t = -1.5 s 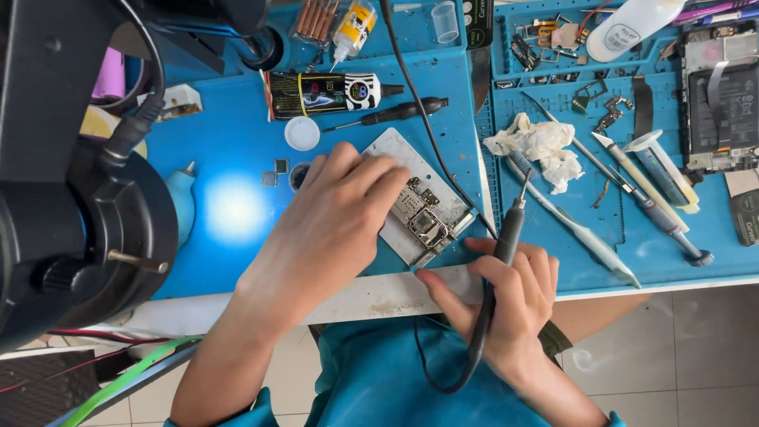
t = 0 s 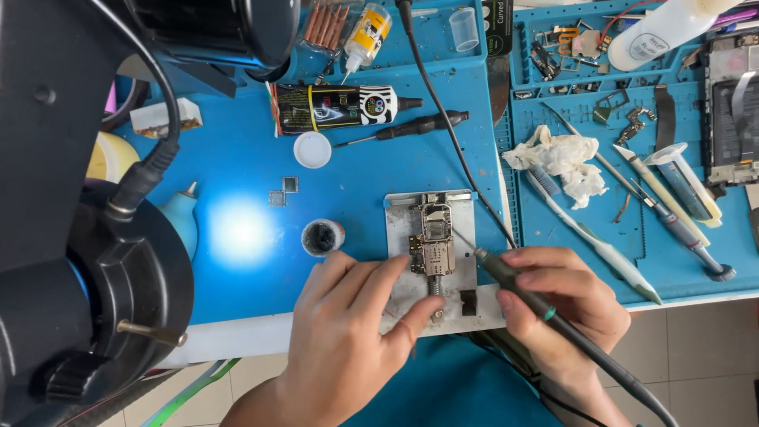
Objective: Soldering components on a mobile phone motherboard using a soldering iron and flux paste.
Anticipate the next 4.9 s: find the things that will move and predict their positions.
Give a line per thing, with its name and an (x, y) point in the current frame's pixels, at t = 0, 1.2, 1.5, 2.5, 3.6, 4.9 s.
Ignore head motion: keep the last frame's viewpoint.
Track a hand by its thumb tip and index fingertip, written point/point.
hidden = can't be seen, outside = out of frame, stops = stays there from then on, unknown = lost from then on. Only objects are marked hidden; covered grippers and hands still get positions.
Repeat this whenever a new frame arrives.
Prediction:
metal PCB holder with clamped phone motherboard: (432, 259) (446, 267) stops
copper desoldering wick: hidden (382, 310) (394, 324) (406, 338) (405, 304) (410, 297)
left hand: (440, 308)/(405, 257) (425, 304)/(414, 261) (414, 312)/(409, 286) (404, 318)/(414, 301) (403, 308)/(412, 303) (402, 307)/(404, 298)

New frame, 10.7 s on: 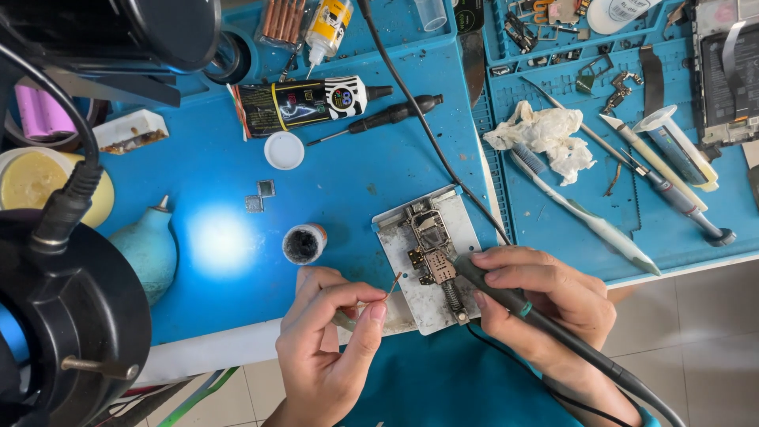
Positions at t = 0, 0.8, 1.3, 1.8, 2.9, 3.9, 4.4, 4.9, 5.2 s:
soldering iron with green grip: (522, 307) (526, 306) (528, 306) (535, 305) (564, 312) (552, 305) (540, 297) (538, 273) (505, 309)
copper desoldering wick: (389, 293) (389, 292) (390, 293) (390, 292) (464, 329) (463, 324) (461, 326) (405, 308) (412, 311)
left hand: (379, 303)/(382, 297) (379, 302)/(382, 296) (379, 303)/(382, 296) (381, 302)/(383, 296) (449, 334)/(452, 323) (451, 331)/(462, 328) (458, 334)/(457, 325) (412, 320)/(414, 317) (413, 319)/(416, 319)
right hand: (475, 296)/(489, 283) (477, 293)/(492, 278) (479, 293)/(495, 281) (486, 288)/(503, 277) (505, 333)/(519, 313) (494, 314)/(520, 312) (481, 308)/(505, 301) (484, 301)/(499, 269) (453, 318)/(486, 305)

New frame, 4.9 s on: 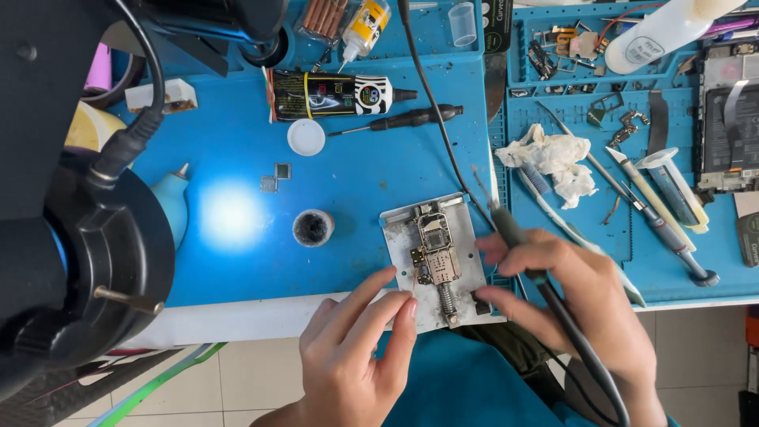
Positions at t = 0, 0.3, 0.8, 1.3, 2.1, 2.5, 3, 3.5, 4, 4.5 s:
soldering iron with green grip: (537, 276) (500, 309) (500, 336) (489, 353) (536, 276) (542, 275) (541, 300) (529, 297) (548, 294) (547, 300)
metal PCB holder with clamped phone motherboard: (439, 262) (430, 263) (419, 255) (412, 241) (412, 252) stops
copper desoldering wick: (407, 294) (414, 296) (411, 264) (419, 234) (439, 260) (449, 270) (460, 308) (443, 297) (419, 252) (421, 236)
left hand: (412, 305)/(414, 304) (415, 303)/(416, 305) (408, 279)/(412, 280) (415, 253)/(415, 255) (426, 271)/(426, 259) (431, 281)/(436, 271) (450, 317)/(463, 316) (439, 306)/(432, 300) (418, 259)/(409, 259) (419, 248)/(409, 268)
right hand: (482, 298)/(501, 268) (449, 312)/(483, 302) (445, 341)/(490, 324) (436, 344)/(481, 346) (485, 253)/(522, 262) (479, 264)/(528, 260) (484, 304)/(537, 290) (467, 290)/(515, 283) (519, 282)/(526, 273) (501, 292)/(523, 275)

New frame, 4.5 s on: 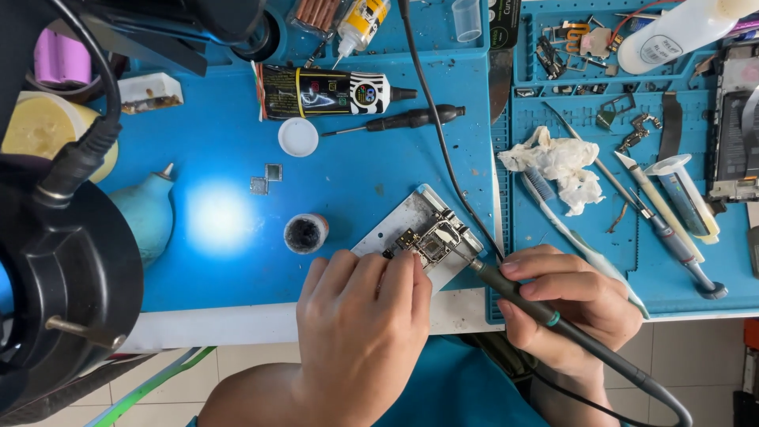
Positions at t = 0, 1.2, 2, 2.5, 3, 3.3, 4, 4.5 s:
soldering iron with green grip: (550, 317) (537, 305) stops
left hand: (417, 259)/(406, 280) (408, 272)/(407, 291) (417, 256)/(402, 294) (421, 257)/(408, 271) (422, 260)/(413, 268) (419, 256)/(412, 262) (419, 261)/(414, 261) (420, 264)/(414, 263)
right hand: (502, 306)/(525, 290) (490, 296)/(513, 282) stops

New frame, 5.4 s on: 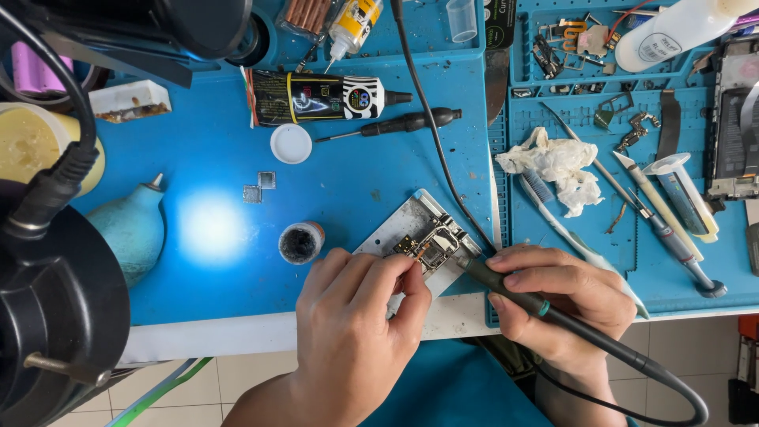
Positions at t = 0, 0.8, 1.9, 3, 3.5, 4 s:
left hand: (414, 267)/(409, 268) (419, 277)/(413, 279) (422, 275)/(414, 275) (421, 275)/(412, 271) (421, 281)/(410, 277) (422, 283)/(410, 279)

